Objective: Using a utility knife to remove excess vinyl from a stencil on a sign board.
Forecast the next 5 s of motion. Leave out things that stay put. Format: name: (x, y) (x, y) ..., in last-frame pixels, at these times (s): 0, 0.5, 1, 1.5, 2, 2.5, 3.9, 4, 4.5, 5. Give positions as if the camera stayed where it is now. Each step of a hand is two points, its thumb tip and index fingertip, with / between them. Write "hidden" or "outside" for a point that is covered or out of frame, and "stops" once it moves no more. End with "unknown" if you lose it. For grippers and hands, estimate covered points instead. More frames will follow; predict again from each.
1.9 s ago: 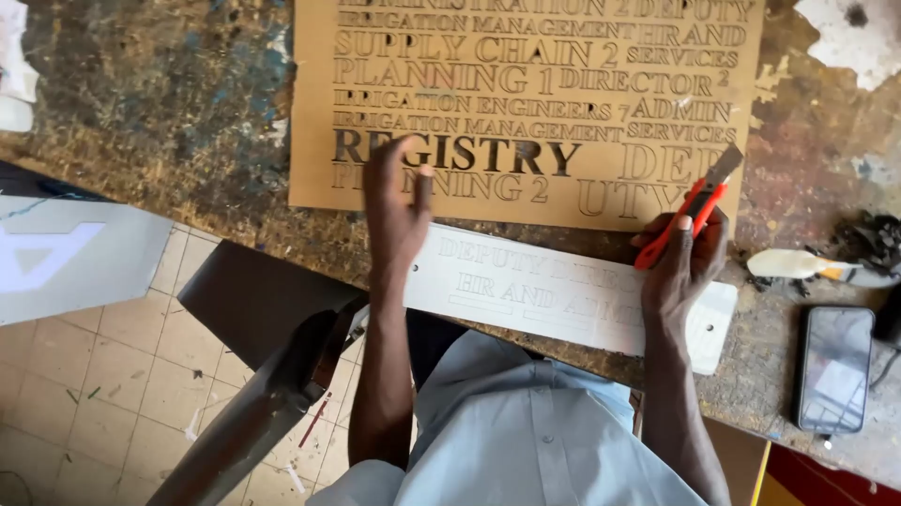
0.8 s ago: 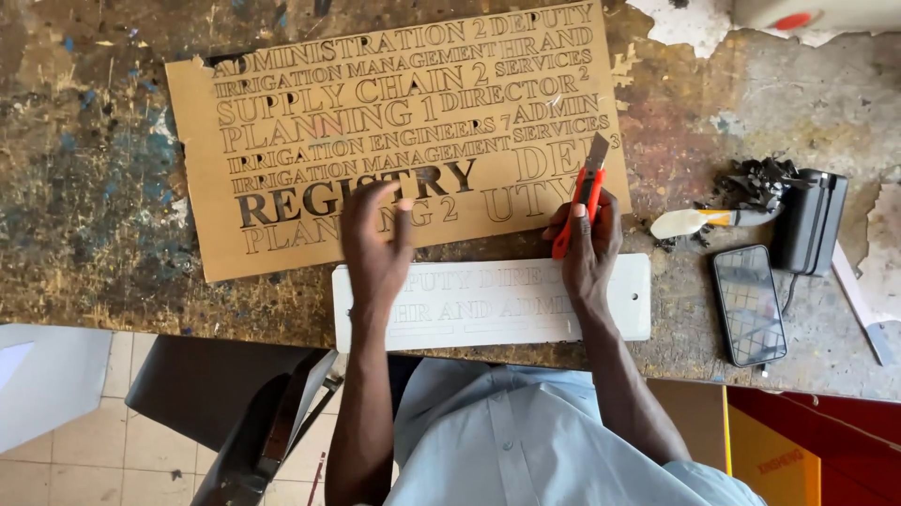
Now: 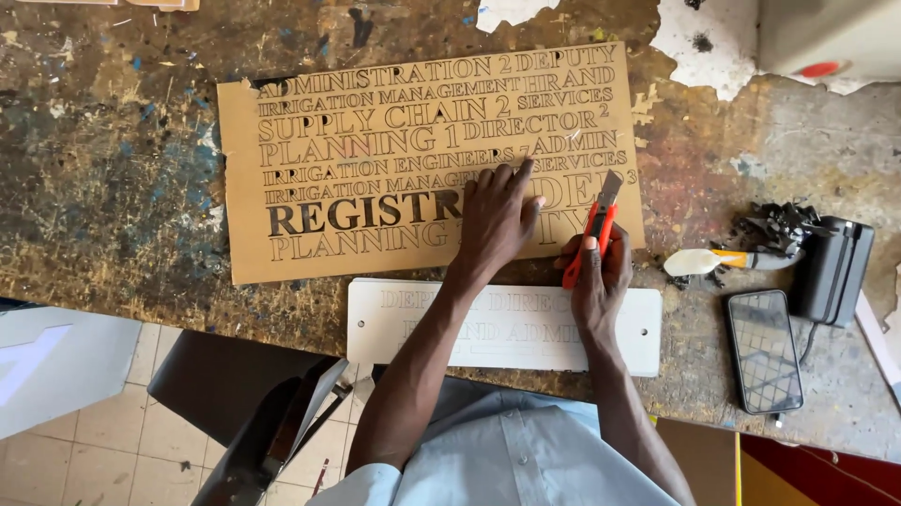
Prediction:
red utility knife: (597, 226) (596, 227) (595, 228) (596, 226) (594, 226) (594, 227) (618, 207) stops
left hand: (537, 200)/(531, 160) (512, 200)/(519, 161) (510, 221)/(507, 193) (508, 221)/(506, 200) (506, 221)/(505, 201) (505, 220)/(505, 194) (493, 111)/(506, 75) (499, 120)/(508, 84) (520, 141)/(524, 116) (521, 179)/(523, 152)
right hand: (592, 237)/(587, 225) (592, 238)/(588, 224) (591, 239)/(589, 225) (592, 238)/(590, 225) (591, 236)/(590, 224) (590, 238)/(589, 225) (616, 217)/(610, 202) stops

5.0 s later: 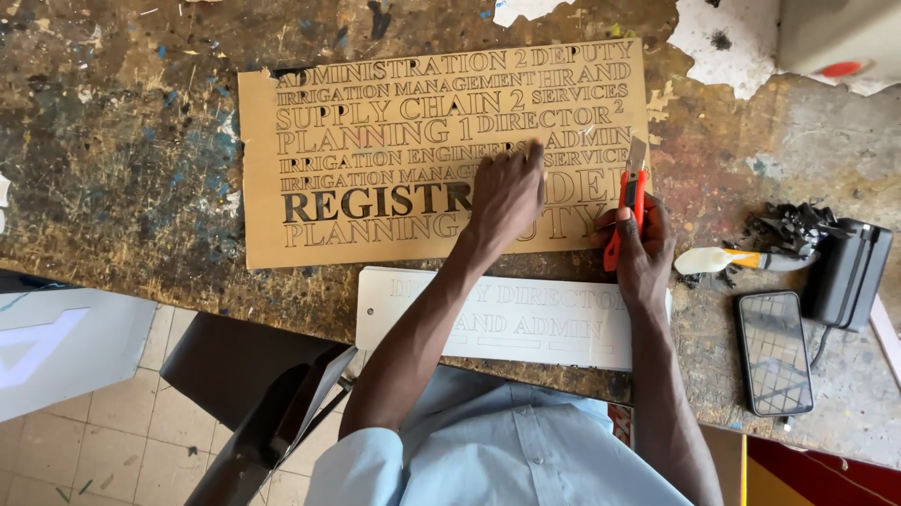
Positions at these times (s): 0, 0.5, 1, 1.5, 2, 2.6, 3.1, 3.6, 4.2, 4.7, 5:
left hand: (535, 172)/(537, 145) (514, 223)/(517, 198) (512, 229)/(513, 201) (508, 229)/(513, 207) (496, 155)/(496, 122) (497, 155)/(495, 123) (520, 131)/(525, 95) (536, 114)/(553, 74) (543, 123)/(550, 85) (494, 160)/(502, 132) (449, 183)/(456, 159)

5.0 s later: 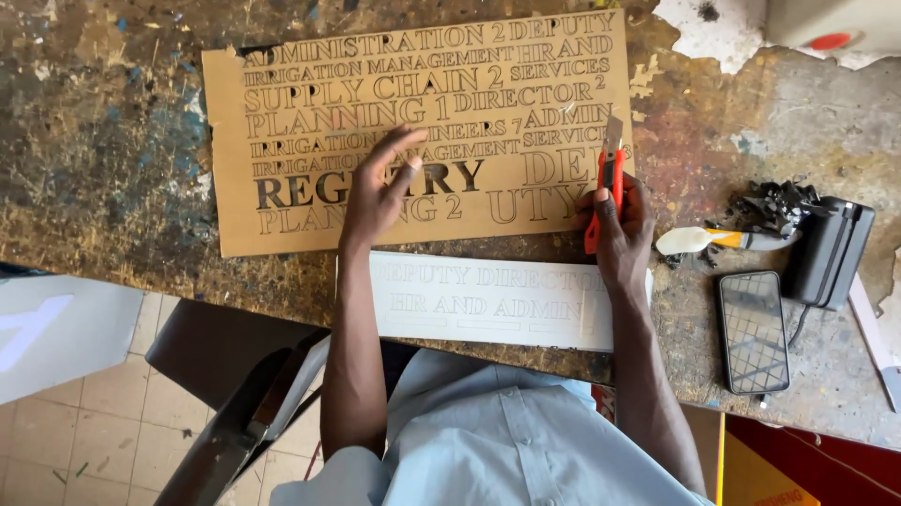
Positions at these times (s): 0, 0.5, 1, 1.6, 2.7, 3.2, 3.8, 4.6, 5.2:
red utility knife: (608, 180) (621, 182) (736, 252) (649, 229) (619, 216) (624, 219) (624, 217) (521, 64) (521, 64)
left hand: (421, 160)/(428, 134) (358, 193)/(358, 177) (333, 224)/(333, 212) (324, 230)/(330, 216) (272, 251)/(270, 240) (294, 231)/(294, 222) (476, 146)/(466, 115) (488, 97)/(452, 57) (488, 100)/(454, 65)
right hand: (602, 190)/(599, 177) (616, 189)/(609, 186) (720, 265)/(718, 255) (638, 237)/(642, 240) (610, 224)/(616, 213) (616, 226)/(615, 218) (615, 229)/(619, 212) (517, 81)/(518, 26) (530, 85)/(519, 32)

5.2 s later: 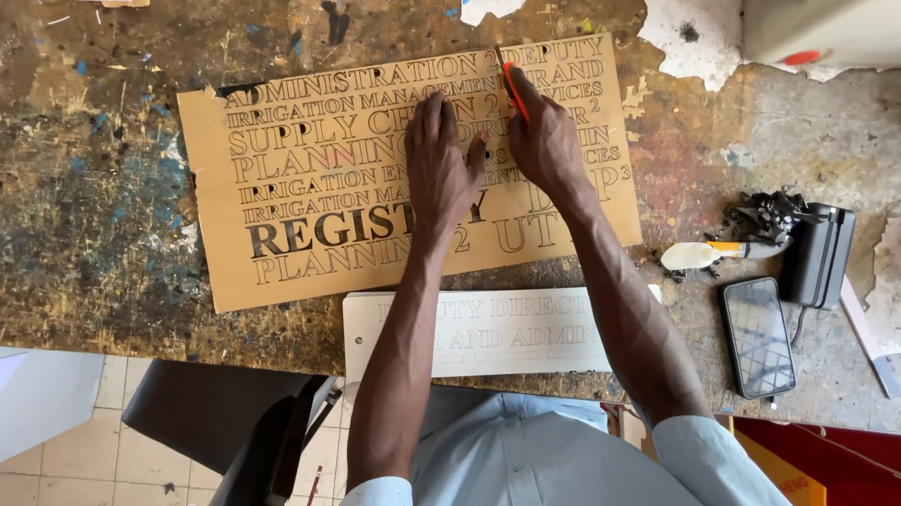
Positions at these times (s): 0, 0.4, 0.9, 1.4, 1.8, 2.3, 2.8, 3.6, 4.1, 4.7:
red utility knife: (515, 94) (515, 95) (517, 99) (527, 106) (538, 108) (540, 111) (559, 89) (558, 104) (547, 121) (518, 128)
right hand: (525, 114)/(512, 64) (525, 115)/(508, 64) (522, 118)/(510, 67) (540, 128)/(518, 74) (551, 126)/(522, 76) (550, 130)/(525, 80) (567, 90)/(527, 68) (577, 115)/(539, 82) (548, 147)/(527, 99) (528, 158)/(519, 103)

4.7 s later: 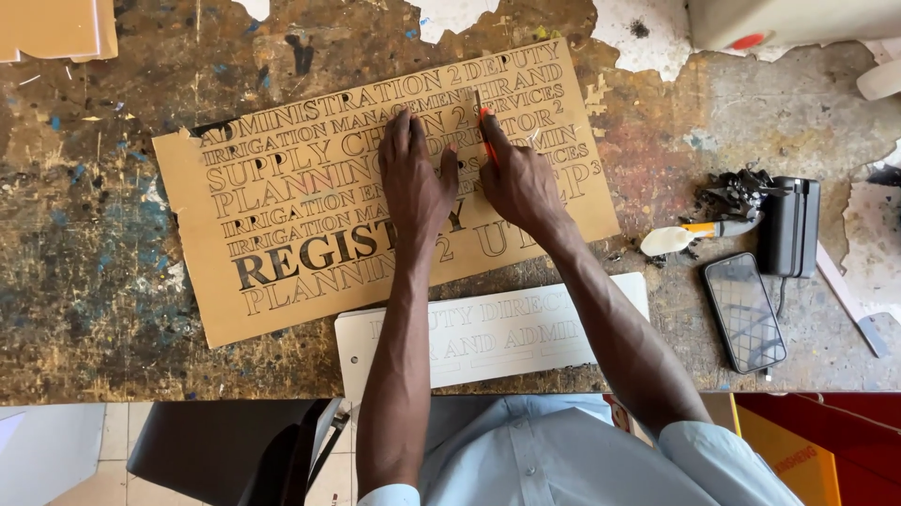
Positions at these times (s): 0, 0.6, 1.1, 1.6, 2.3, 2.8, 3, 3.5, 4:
red utility knife: (487, 135) (477, 149) (481, 153) (485, 151) (484, 155) (518, 136) (505, 142) (494, 139) (482, 151)
right hand: (500, 163)/(485, 112) (477, 178)/(476, 120) (477, 179)/(477, 122) (483, 169)/(485, 111) (483, 178)/(489, 117) (519, 152)/(512, 100) (510, 155)/(498, 107) (500, 159)/(487, 118) (484, 173)/(482, 125)

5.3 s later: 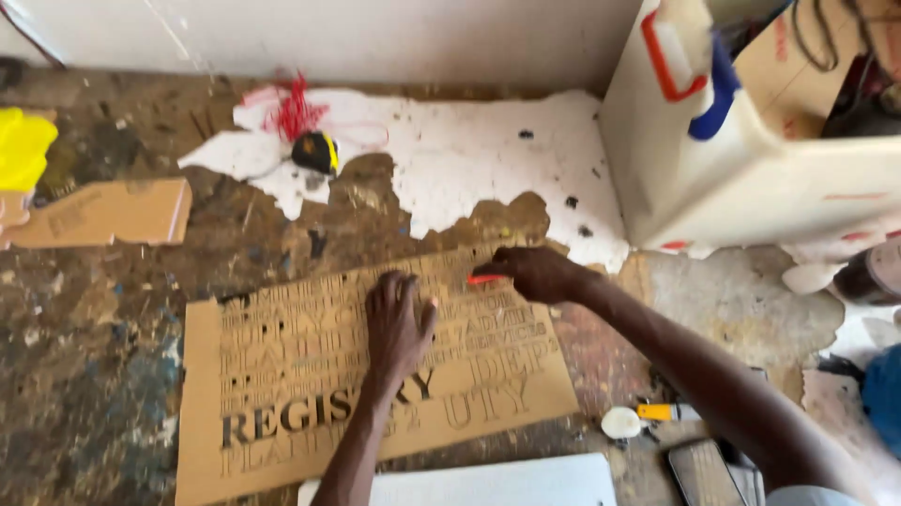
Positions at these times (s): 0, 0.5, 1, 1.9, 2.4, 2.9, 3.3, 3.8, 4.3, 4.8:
red utility knife: (493, 277) (480, 276) (478, 276) (496, 276) (503, 273) (520, 269) (533, 266) (573, 264) (584, 287) (589, 289)
left hand: (435, 300)/(419, 284) (432, 303)/(417, 281) (429, 304)/(416, 282) (430, 304)/(416, 283) (430, 303)/(417, 281) (430, 303)/(416, 282) (430, 302)/(416, 283) (429, 304)/(416, 285) (434, 303)/(426, 283) (551, 323)/(538, 299)
right hand: (515, 281)/(467, 274) (492, 270)/(471, 274) (493, 267)/(466, 275) (512, 265)/(481, 272) (514, 266)/(493, 270) (531, 262)/(509, 267) (554, 264)/(515, 259) (602, 258)/(557, 256) (587, 293)/(558, 274) (558, 295)/(547, 281)

